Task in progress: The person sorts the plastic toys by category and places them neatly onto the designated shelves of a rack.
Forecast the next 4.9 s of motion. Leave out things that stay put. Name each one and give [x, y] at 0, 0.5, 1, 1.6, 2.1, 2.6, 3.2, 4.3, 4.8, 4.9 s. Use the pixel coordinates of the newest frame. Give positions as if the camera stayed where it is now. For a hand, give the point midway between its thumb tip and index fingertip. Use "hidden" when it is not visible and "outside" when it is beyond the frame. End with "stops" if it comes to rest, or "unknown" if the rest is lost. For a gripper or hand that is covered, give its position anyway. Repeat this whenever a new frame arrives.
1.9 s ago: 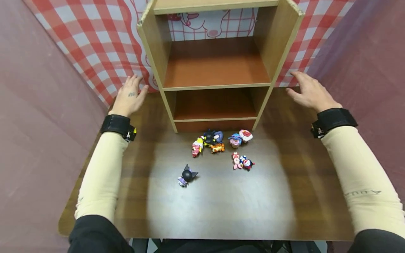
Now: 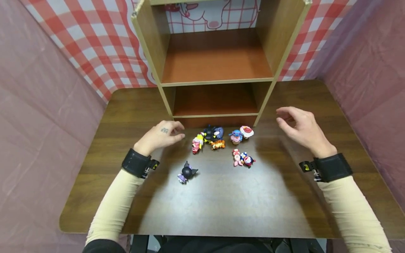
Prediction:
blue Stitch ice-cream cone figurine: [236, 137] [236, 137] [236, 137] [237, 136] [236, 136] [236, 136] [235, 135] [220, 124] [216, 115] [215, 115]
left hand: [188, 133] [208, 132] [230, 133] [234, 137] [233, 135] [233, 134] [231, 133] [217, 122] [213, 114] [212, 113]
right hand: [280, 117] [255, 127] [245, 134] [242, 137] [242, 138] [242, 138] [240, 136] [225, 122] [221, 114] [221, 112]

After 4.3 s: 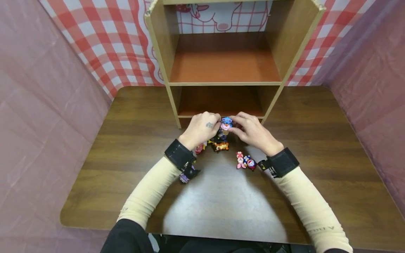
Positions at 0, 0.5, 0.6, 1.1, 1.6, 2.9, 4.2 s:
blue Stitch ice-cream cone figurine: [226, 126] [222, 117] [221, 116] [222, 108] [222, 106] [221, 100] [222, 100]
left hand: [223, 124] [219, 115] [218, 114] [218, 108] [219, 106] [218, 102] [219, 119]
right hand: [231, 124] [227, 115] [227, 114] [226, 107] [225, 104] [227, 101] [243, 113]

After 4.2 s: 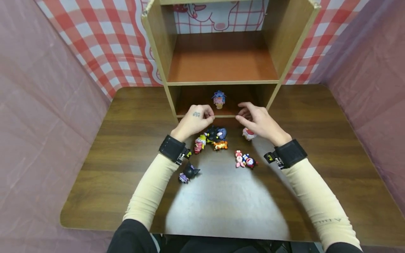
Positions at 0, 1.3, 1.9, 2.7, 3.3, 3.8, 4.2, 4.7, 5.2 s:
red and white ice-cream figurine: [249, 134] [251, 133] [250, 133] [247, 124] [248, 115] [246, 110] [245, 106] [245, 101] [246, 100]
left hand: [217, 118] [250, 132] [250, 131] [248, 122] [248, 113] [245, 108] [243, 105] [244, 102] [244, 101]
right hand: [241, 112] [258, 135] [256, 135] [254, 125] [254, 117] [252, 110] [252, 107] [251, 105] [252, 103]

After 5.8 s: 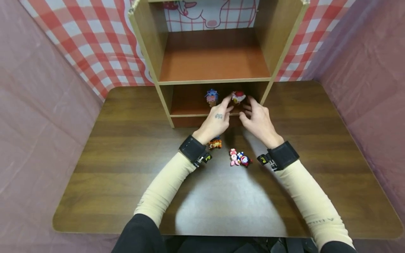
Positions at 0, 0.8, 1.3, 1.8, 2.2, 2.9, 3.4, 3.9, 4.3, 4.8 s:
Hello Kitty figurine with red bow: [244, 159] [244, 159] [244, 159] [244, 159] [245, 157] [242, 151] [239, 146] [239, 147] [237, 144] [221, 126]
left hand: [234, 104] [229, 121] [241, 136] [247, 150] [250, 157] [246, 151] [244, 148] [242, 148] [241, 142] [225, 126]
right hand: [247, 105] [244, 119] [246, 133] [253, 157] [253, 163] [252, 155] [246, 149] [245, 152] [244, 145] [228, 128]

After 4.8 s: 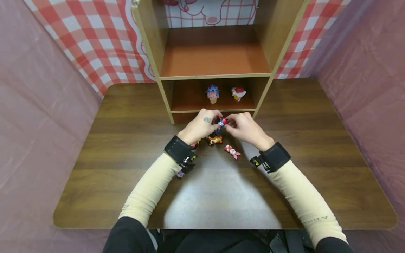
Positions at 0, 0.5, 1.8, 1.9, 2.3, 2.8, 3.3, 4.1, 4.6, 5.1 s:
Hello Kitty figurine with red bow: [222, 122] [202, 108] [193, 98] stops
left hand: [225, 122] [205, 108] [196, 99] [196, 98] [195, 98] [195, 97] [193, 97] [190, 99] [189, 101] [198, 110]
right hand: [229, 124] [209, 110] [198, 104] [198, 104] [198, 103] [197, 102] [199, 103] [207, 110] [209, 117] [221, 123]

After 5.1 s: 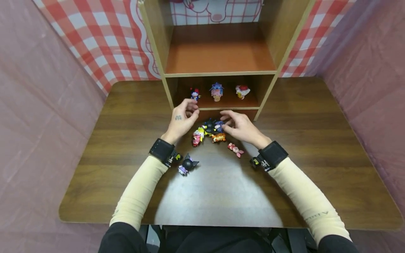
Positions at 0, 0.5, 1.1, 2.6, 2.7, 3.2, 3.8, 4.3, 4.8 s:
orange Tigger figurine: [218, 138] [218, 138] [220, 138] [220, 140] [219, 140] [220, 139] [221, 131] [219, 126] [218, 118]
left hand: [202, 108] [215, 123] [219, 140] [221, 141] [221, 141] [222, 140] [223, 132] [221, 125] [219, 116]
right hand: [225, 121] [225, 134] [226, 136] [225, 141] [225, 141] [225, 140] [227, 133] [226, 126] [225, 119]

